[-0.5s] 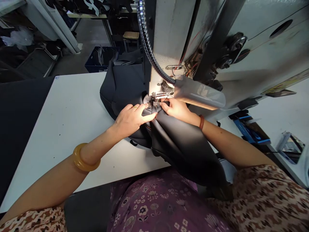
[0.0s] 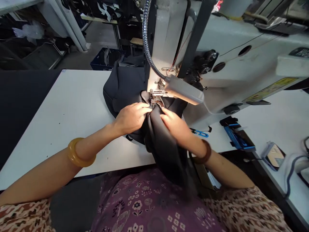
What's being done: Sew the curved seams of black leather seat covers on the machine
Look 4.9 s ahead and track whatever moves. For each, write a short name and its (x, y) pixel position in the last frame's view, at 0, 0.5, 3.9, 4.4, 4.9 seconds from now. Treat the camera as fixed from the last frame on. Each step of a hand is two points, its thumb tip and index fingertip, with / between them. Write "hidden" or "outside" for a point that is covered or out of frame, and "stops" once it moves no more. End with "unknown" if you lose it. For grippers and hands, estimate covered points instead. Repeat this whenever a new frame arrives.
black leather seat cover: (152, 122) (152, 127) (149, 121) (152, 116) (151, 115)
blue thread snips: (199, 133) (194, 130) (194, 141) stops
left hand: (145, 114)/(154, 111) (165, 116)/(163, 114) (147, 146)/(147, 131) (144, 139)/(146, 127) (146, 136)/(145, 125)
right hand: (160, 119)/(156, 114) (191, 132)/(189, 128) (168, 118)/(166, 118) unknown

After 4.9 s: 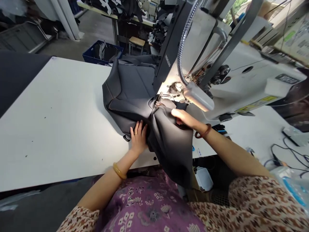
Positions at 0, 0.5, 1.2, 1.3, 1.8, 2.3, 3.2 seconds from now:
black leather seat cover: (151, 116) (148, 125) (150, 122) (150, 123) (151, 122) (152, 126) (154, 125)
left hand: (145, 137)/(145, 126) (118, 123)/(125, 114) (138, 126)/(154, 118) (144, 123)/(155, 118) (148, 129)/(154, 121) (152, 127)/(155, 121) (152, 117)/(153, 118)

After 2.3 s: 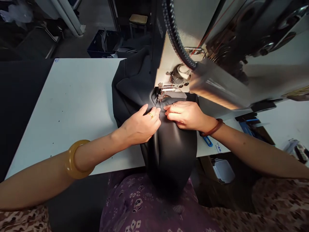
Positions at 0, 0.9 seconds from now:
left hand: (155, 127)/(159, 118) (154, 115)/(156, 115)
right hand: (174, 116)/(169, 121) (172, 103)/(167, 109)

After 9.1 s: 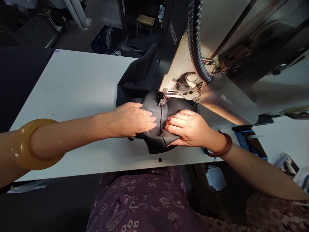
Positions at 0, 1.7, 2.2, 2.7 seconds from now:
black leather seat cover: (151, 106) (153, 106) (153, 100) (150, 100)
right hand: (167, 148)/(168, 131) (174, 124)/(170, 124) (173, 118)/(163, 116) (171, 120)/(166, 117)

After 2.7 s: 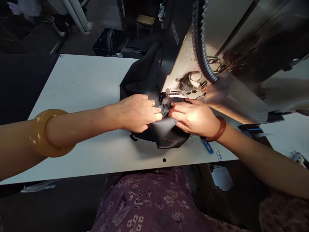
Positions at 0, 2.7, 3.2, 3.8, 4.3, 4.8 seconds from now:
black leather seat cover: (152, 100) (172, 121) (162, 124) (157, 102) (149, 98) (148, 98)
left hand: (148, 120)/(151, 119) (149, 106)/(154, 106) (154, 113)/(159, 110) (153, 122)/(162, 113) (154, 124)/(161, 111) (151, 118)/(156, 119)
right hand: (175, 119)/(169, 117) (174, 124)/(155, 117) unknown

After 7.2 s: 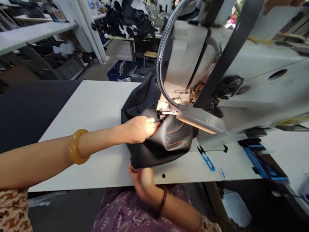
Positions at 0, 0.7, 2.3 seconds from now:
black leather seat cover: (154, 132) (152, 119) (147, 123)
left hand: (146, 131)/(157, 129) (148, 133)/(157, 128) (126, 113)/(124, 116)

